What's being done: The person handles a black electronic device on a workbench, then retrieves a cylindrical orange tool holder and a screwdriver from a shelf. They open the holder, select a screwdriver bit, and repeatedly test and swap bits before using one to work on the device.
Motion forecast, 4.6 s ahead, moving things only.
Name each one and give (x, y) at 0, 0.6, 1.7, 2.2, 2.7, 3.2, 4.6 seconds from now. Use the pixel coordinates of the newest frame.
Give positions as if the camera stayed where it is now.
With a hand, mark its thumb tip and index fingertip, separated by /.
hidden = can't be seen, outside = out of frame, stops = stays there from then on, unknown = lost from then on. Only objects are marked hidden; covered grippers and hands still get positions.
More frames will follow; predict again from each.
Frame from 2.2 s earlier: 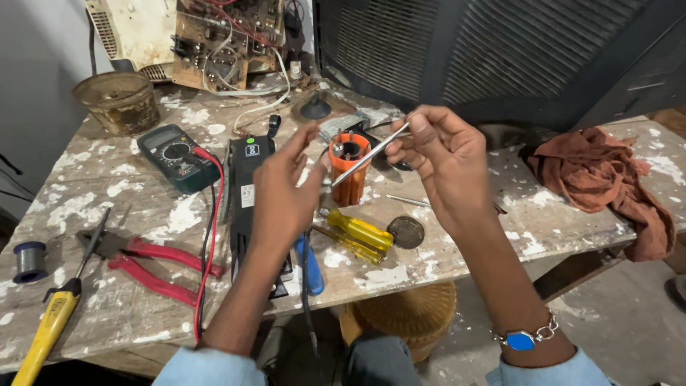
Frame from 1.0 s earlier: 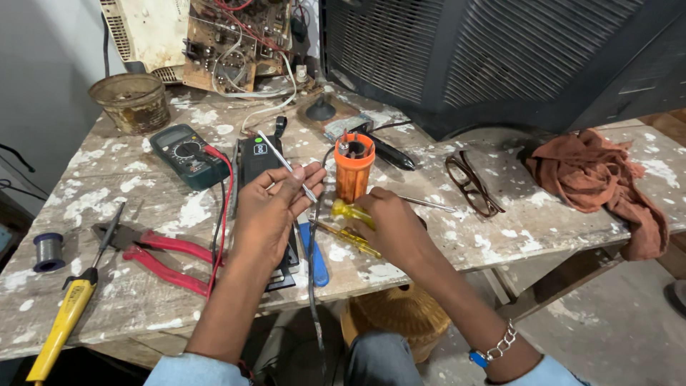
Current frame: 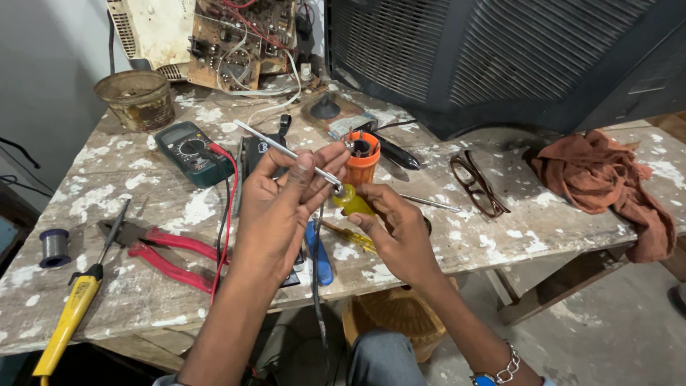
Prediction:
long metal screwdriver bit: (287, 152) (301, 156) (318, 145) (328, 134) (318, 133) (325, 116) (296, 142)
large yellow screwdriver handle: (359, 206) (368, 201) (372, 205) (366, 200) (374, 204) (371, 204) (355, 207)
left hand: (305, 154)/(302, 165) (326, 160)/(315, 168) (349, 162)/(332, 170) (340, 155)/(348, 150) (352, 172)/(360, 165) (350, 166)/(370, 164) (319, 171)/(341, 171)
right hand: (352, 219)/(354, 193) (359, 213)/(368, 192) (364, 212)/(368, 196) (367, 207)/(361, 196) (363, 205)/(369, 186) (358, 211)/(370, 189) (346, 216)/(347, 200)

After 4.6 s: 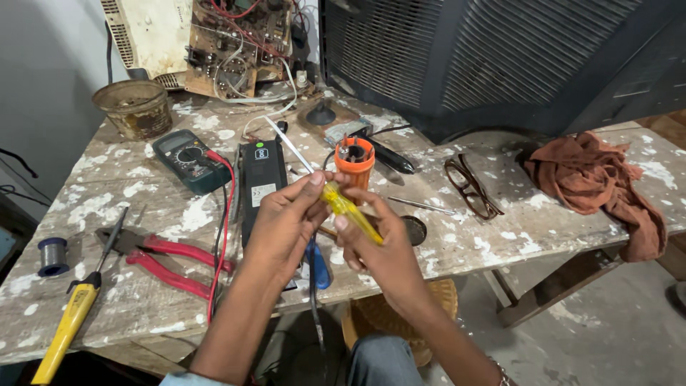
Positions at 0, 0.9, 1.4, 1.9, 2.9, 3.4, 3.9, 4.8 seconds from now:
long metal screwdriver bit: (293, 149) (331, 221) (310, 240) (295, 242) (289, 241) (293, 238) (289, 244) (289, 243)
large yellow screwdriver handle: (352, 212) (408, 173) (360, 180) (321, 176) (298, 174) (307, 166) (302, 179) (295, 177)
left hand: (316, 177)/(337, 177) (324, 285)/(297, 213) (298, 285)/(272, 229) (286, 288)/(275, 229) (285, 288)/(275, 232) (288, 287)/(276, 230) (288, 286)/(276, 230) (284, 299)/(278, 234)
right hand: (342, 222)/(343, 205) (392, 178)/(391, 172) (341, 195)/(346, 184) (302, 198)/(312, 181) (280, 200)/(305, 185) (285, 191)/(307, 171) (298, 212)/(283, 197) (294, 214)/(279, 205)

